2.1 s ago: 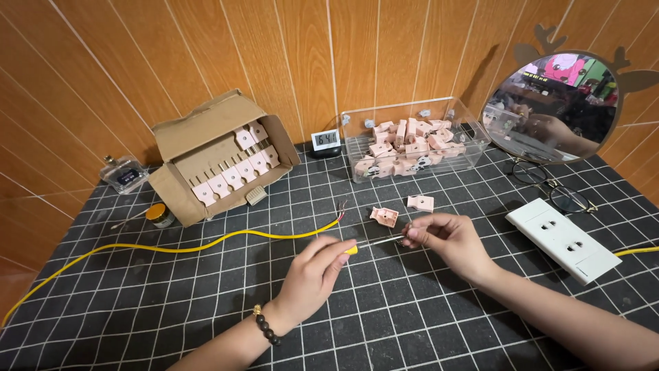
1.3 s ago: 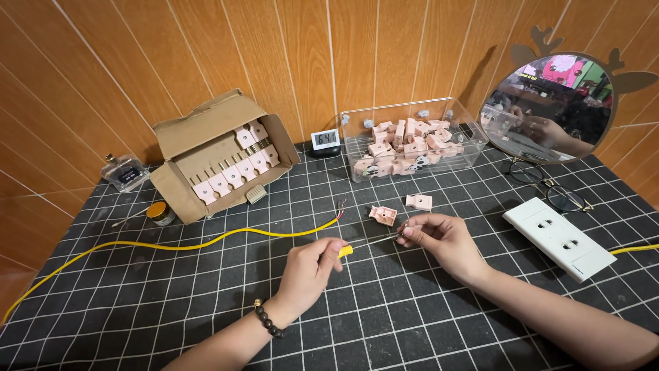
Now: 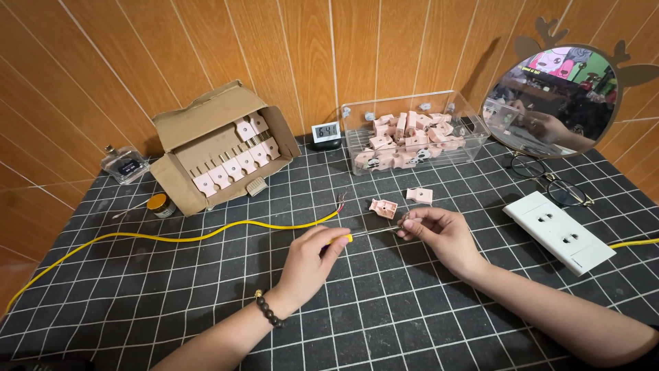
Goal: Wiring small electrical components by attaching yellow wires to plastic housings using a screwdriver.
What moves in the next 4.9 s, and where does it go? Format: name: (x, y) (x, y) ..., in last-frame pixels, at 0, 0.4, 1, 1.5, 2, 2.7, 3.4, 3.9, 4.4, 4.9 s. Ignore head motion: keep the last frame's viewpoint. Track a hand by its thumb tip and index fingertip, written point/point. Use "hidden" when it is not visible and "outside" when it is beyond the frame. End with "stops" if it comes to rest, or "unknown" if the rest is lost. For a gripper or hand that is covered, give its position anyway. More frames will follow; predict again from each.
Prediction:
yellow and blue screwdriver: (351, 237) (332, 231) (330, 233) (330, 233) (330, 233) (330, 233) (330, 233) (334, 219) (345, 245) (342, 244)
yellow cable with stripped end: (191, 240) (191, 240) (191, 243) (205, 264) (206, 267) (209, 268) stops
metal plug pin: (399, 226) (398, 226) (397, 226) (393, 238) (394, 246) (392, 245) (393, 241) (394, 231) stops
left hand: (345, 239)/(350, 232) (330, 239)/(328, 228) (330, 233)/(328, 223) (355, 269)/(371, 254) (356, 275)/(373, 262) (356, 279)/(374, 266) (358, 273)/(365, 256) (329, 229)/(335, 215) (338, 241)/(343, 241) (332, 236)/(339, 248)
right hand: (406, 221)/(403, 218) (408, 215)/(406, 214) (405, 220)/(402, 218) (403, 235)/(395, 233) (397, 244)/(390, 243) (398, 244)/(389, 242) (397, 238)/(391, 239) (398, 226)/(394, 226) stops

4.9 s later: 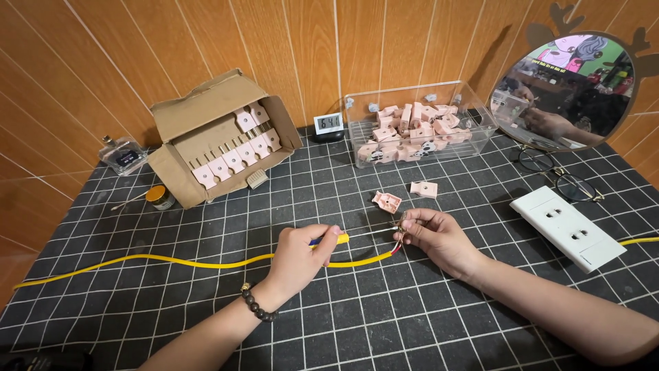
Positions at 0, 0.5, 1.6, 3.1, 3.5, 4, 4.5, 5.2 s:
yellow and blue screwdriver: (346, 238) (347, 238) (349, 231) (350, 232) (357, 267) (354, 268) stops
left hand: (336, 231)/(343, 242) (339, 232)/(344, 235) (341, 238)/(349, 230) (348, 240)/(353, 230) (355, 269)/(357, 260) (352, 269)/(356, 259) (352, 265)/(354, 254) (346, 266)/(352, 256)

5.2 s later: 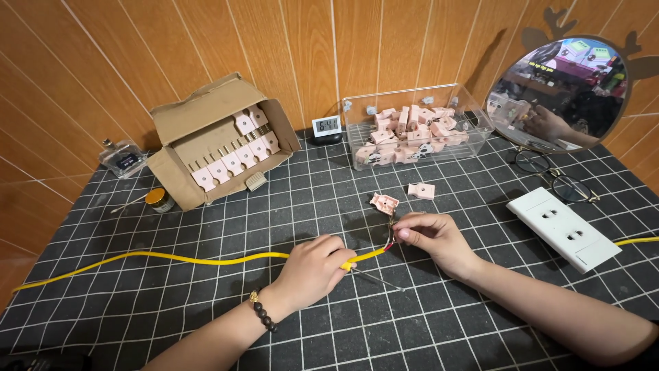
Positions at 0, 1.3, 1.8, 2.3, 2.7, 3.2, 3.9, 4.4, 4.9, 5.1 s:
yellow and blue screwdriver: (349, 267) (337, 255) (336, 256) (337, 257) (343, 267) stops
left hand: (344, 268)/(350, 258) (334, 254)/(342, 243) (334, 254)/(342, 245) (338, 255)/(343, 248) (352, 264)/(352, 257) (351, 267)/(353, 260) (354, 267)/(354, 262) stops
right hand: (399, 233)/(392, 227) (399, 237)/(393, 245) (398, 250)/(391, 256) (396, 256)/(394, 258) (417, 208)/(410, 188) (400, 234)/(393, 222) (409, 219)/(401, 215) (405, 229)/(398, 226) stops

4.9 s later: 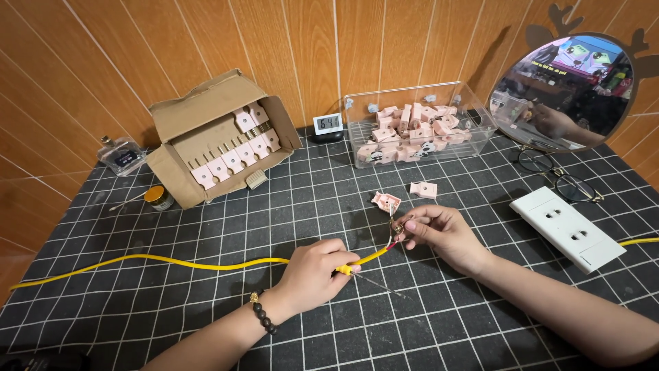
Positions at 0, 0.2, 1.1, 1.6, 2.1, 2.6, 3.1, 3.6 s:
yellow and blue screwdriver: (348, 271) (348, 272) (343, 264) (351, 234) (349, 243) stops
left hand: (357, 269)/(358, 266) (356, 270)/(359, 267) (348, 264)/(352, 256) (345, 242)/(349, 228) (342, 238)/(347, 237) (346, 246)/(353, 240) (348, 255)/(352, 235) (348, 254)/(348, 237)

